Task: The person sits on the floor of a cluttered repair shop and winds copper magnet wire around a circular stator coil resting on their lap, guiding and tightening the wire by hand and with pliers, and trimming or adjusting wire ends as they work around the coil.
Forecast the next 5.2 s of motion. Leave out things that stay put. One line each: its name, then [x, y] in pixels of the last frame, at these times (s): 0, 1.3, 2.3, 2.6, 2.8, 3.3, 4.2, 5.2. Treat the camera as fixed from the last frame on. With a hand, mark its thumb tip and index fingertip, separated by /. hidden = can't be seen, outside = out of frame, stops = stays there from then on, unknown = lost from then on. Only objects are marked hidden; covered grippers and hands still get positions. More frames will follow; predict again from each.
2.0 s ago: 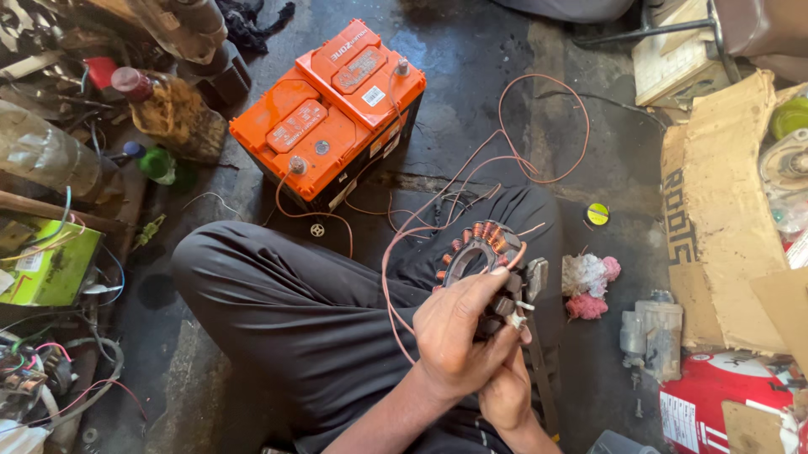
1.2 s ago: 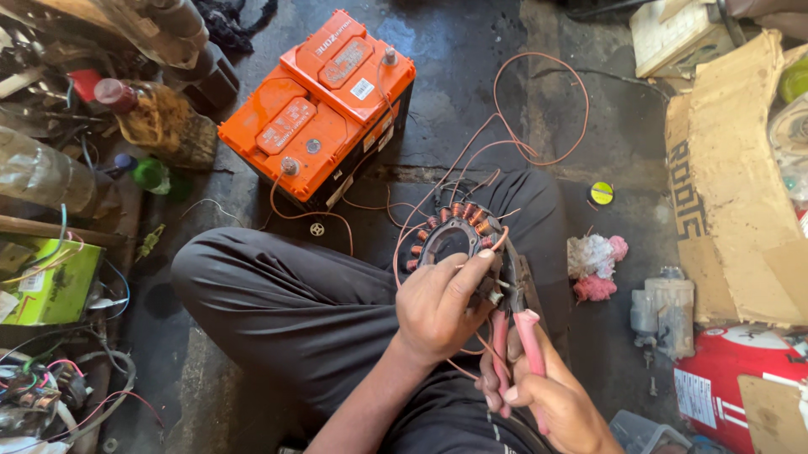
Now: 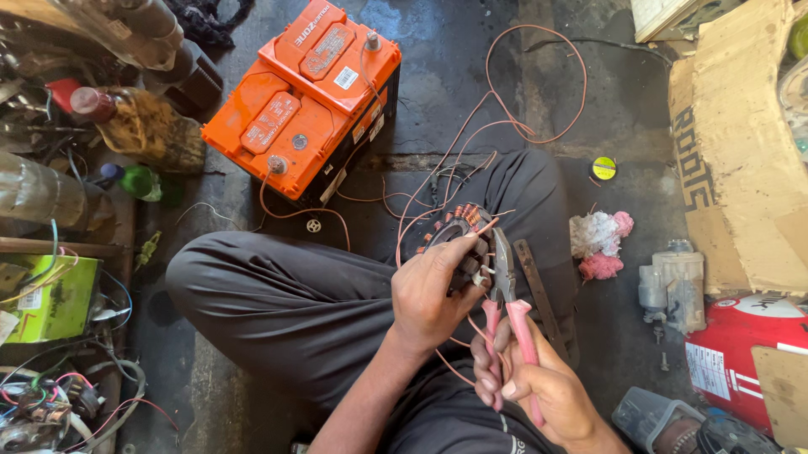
circular stator with copper windings: [461, 246] [472, 247] [465, 245] [477, 249] [477, 249] [476, 249] [463, 257] [480, 271]
pink-handled pliers: [508, 305] [516, 305] [510, 306] [513, 307] [513, 307] [513, 305] [580, 281] [572, 316]
left hand: [484, 275]/[472, 237] [499, 272]/[479, 236] [495, 276]/[481, 237] [499, 272]/[481, 234] [497, 271]/[479, 233] [497, 270]/[477, 233] [480, 265]/[460, 231] [489, 295]/[485, 250]
right hand: [518, 392]/[502, 347] [503, 386]/[493, 336] [507, 348]/[512, 308] [504, 385]/[493, 327] [507, 389]/[498, 339] [501, 381]/[497, 345] [575, 345]/[560, 285] [613, 350]/[578, 318]

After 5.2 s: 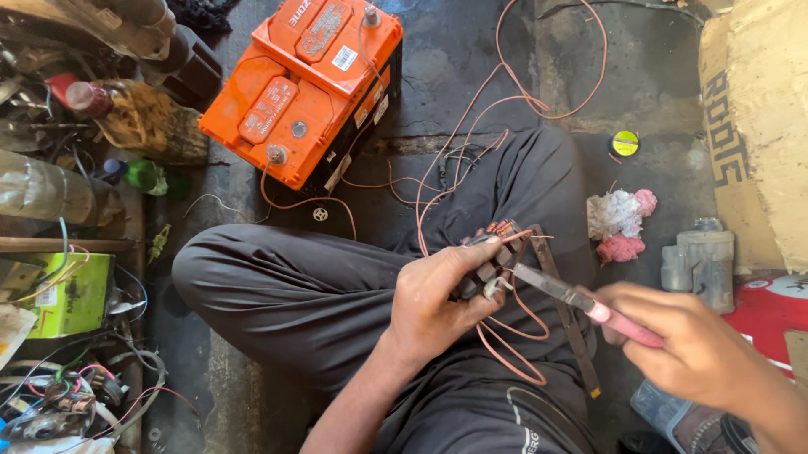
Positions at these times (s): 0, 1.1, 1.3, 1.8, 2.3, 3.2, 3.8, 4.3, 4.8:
circular stator with copper windings: [487, 262] [472, 260] [473, 262] [466, 261] [397, 252] [384, 373] [381, 383] [389, 378] [376, 383]
pink-handled pliers: [587, 305] [584, 290] [581, 301] [573, 323] [549, 312] [543, 308] stops
pink stator lead wires: [454, 145] [452, 146] [450, 146] [454, 141] [463, 137] [536, 215] [564, 142] [469, 112] [461, 143]
left hand: [498, 286]/[493, 241] [483, 277]/[475, 232] [485, 284]/[479, 238] [483, 275]/[472, 231] [408, 274]/[403, 221] [404, 383]/[420, 357] [406, 381]/[411, 358] [426, 340]/[411, 327] [425, 337]/[419, 343]
right hand: [631, 341]/[593, 307] [628, 315]/[601, 278] [609, 324]/[589, 299] [646, 376]/[597, 357] [547, 337]/[552, 286] [587, 186]/[586, 166] unknown

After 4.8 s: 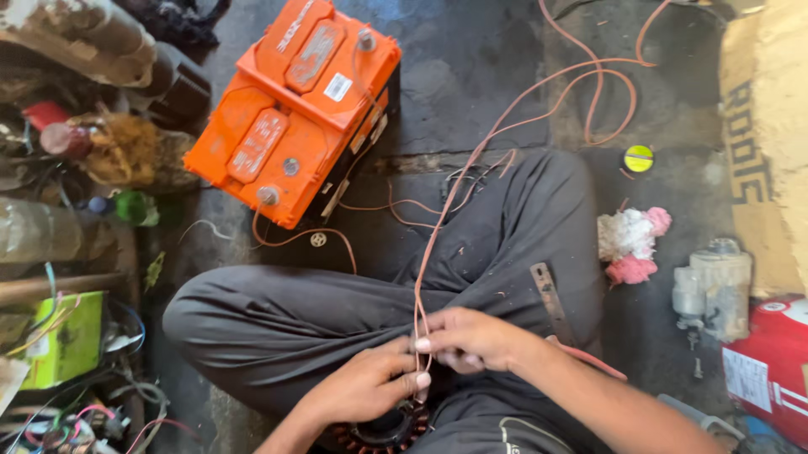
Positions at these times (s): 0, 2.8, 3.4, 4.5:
pink-handled pliers: [568, 352] [568, 352] [568, 352] [745, 14]
pink stator lead wires: [465, 170] [495, 162] [497, 171] hidden
right hand: [422, 339]/[425, 350] [514, 39]/[515, 58] outside [748, 84]/[699, 42]

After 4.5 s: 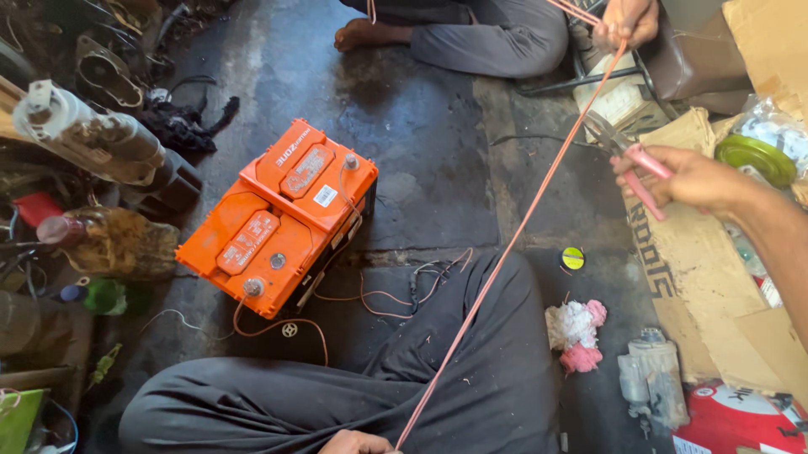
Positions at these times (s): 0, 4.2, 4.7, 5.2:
pink-handled pliers: [627, 158] [598, 145] [601, 128] [562, 200]
right hand: [641, 203]/[603, 171] [573, 145]/[572, 133] [578, 137]/[574, 125] [540, 204]/[547, 211]

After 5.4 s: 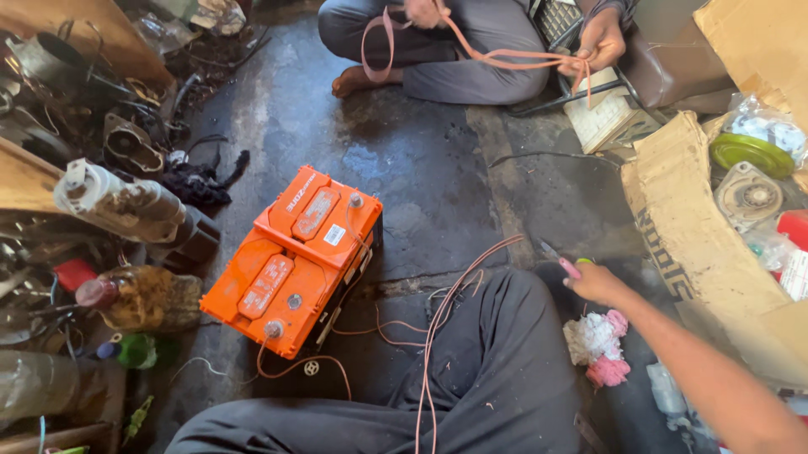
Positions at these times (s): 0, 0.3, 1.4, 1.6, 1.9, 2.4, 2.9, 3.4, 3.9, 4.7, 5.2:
pink-handled pliers: [566, 266] [560, 275] [560, 275] [560, 275] [560, 275] [560, 275] [560, 275] [571, 279] [547, 375] [531, 349] [535, 355]
loose length of pink wire: [482, 57] [482, 57] [454, 209] [433, 224] [428, 260] [455, 257] [414, 226] [435, 221] [467, 242] [459, 237] [481, 242]
right hand: [543, 268]/[560, 267] [568, 155]/[559, 161] [511, 317]/[506, 314] [525, 388]/[513, 384] [586, 388]/[598, 375] [605, 409]/[655, 381] [567, 378]/[581, 343] [565, 289]/[561, 291] [556, 433]/[529, 380] [519, 400]/[509, 334] [521, 383]/[517, 353]

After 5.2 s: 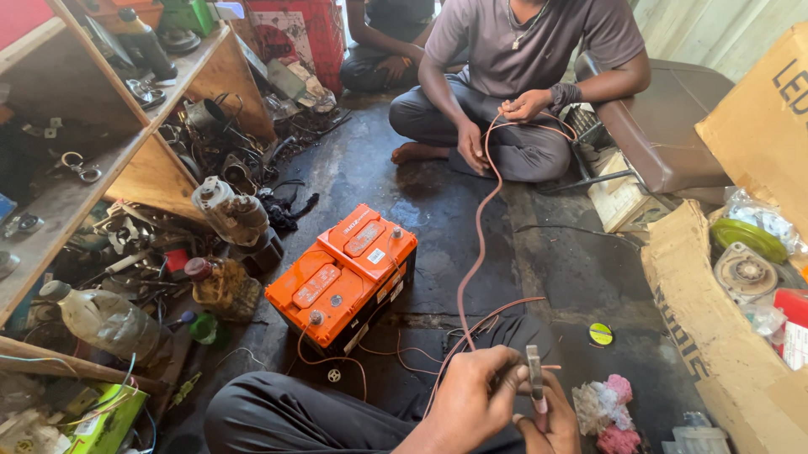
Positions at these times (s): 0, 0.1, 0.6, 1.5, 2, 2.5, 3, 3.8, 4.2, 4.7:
pink-handled pliers: [538, 397] [541, 400] [550, 411] [557, 400] [529, 396] [549, 377] [507, 383] [535, 397] [566, 374] outside
loose length of pink wire: [481, 246] [486, 245] [473, 247] [473, 246] [479, 238] [490, 234] [499, 229] [475, 254] stops
left hand: [522, 371]/[522, 369] [522, 372]/[519, 372] [524, 392]/[528, 378] [510, 387]/[491, 409] [530, 383]/[540, 332] [545, 385]/[551, 330] [464, 322]/[499, 313] [523, 384]/[488, 380] [527, 364]/[487, 373] [520, 389]/[519, 377]
right hand: [521, 421]/[518, 386] [523, 416]/[525, 372] [536, 436]/[534, 392] [549, 419]/[540, 393] [502, 412]/[511, 388] [526, 411]/[530, 383] [495, 422]/[500, 386] outside/[523, 432] [551, 427]/[546, 388] [549, 430]/[557, 406]

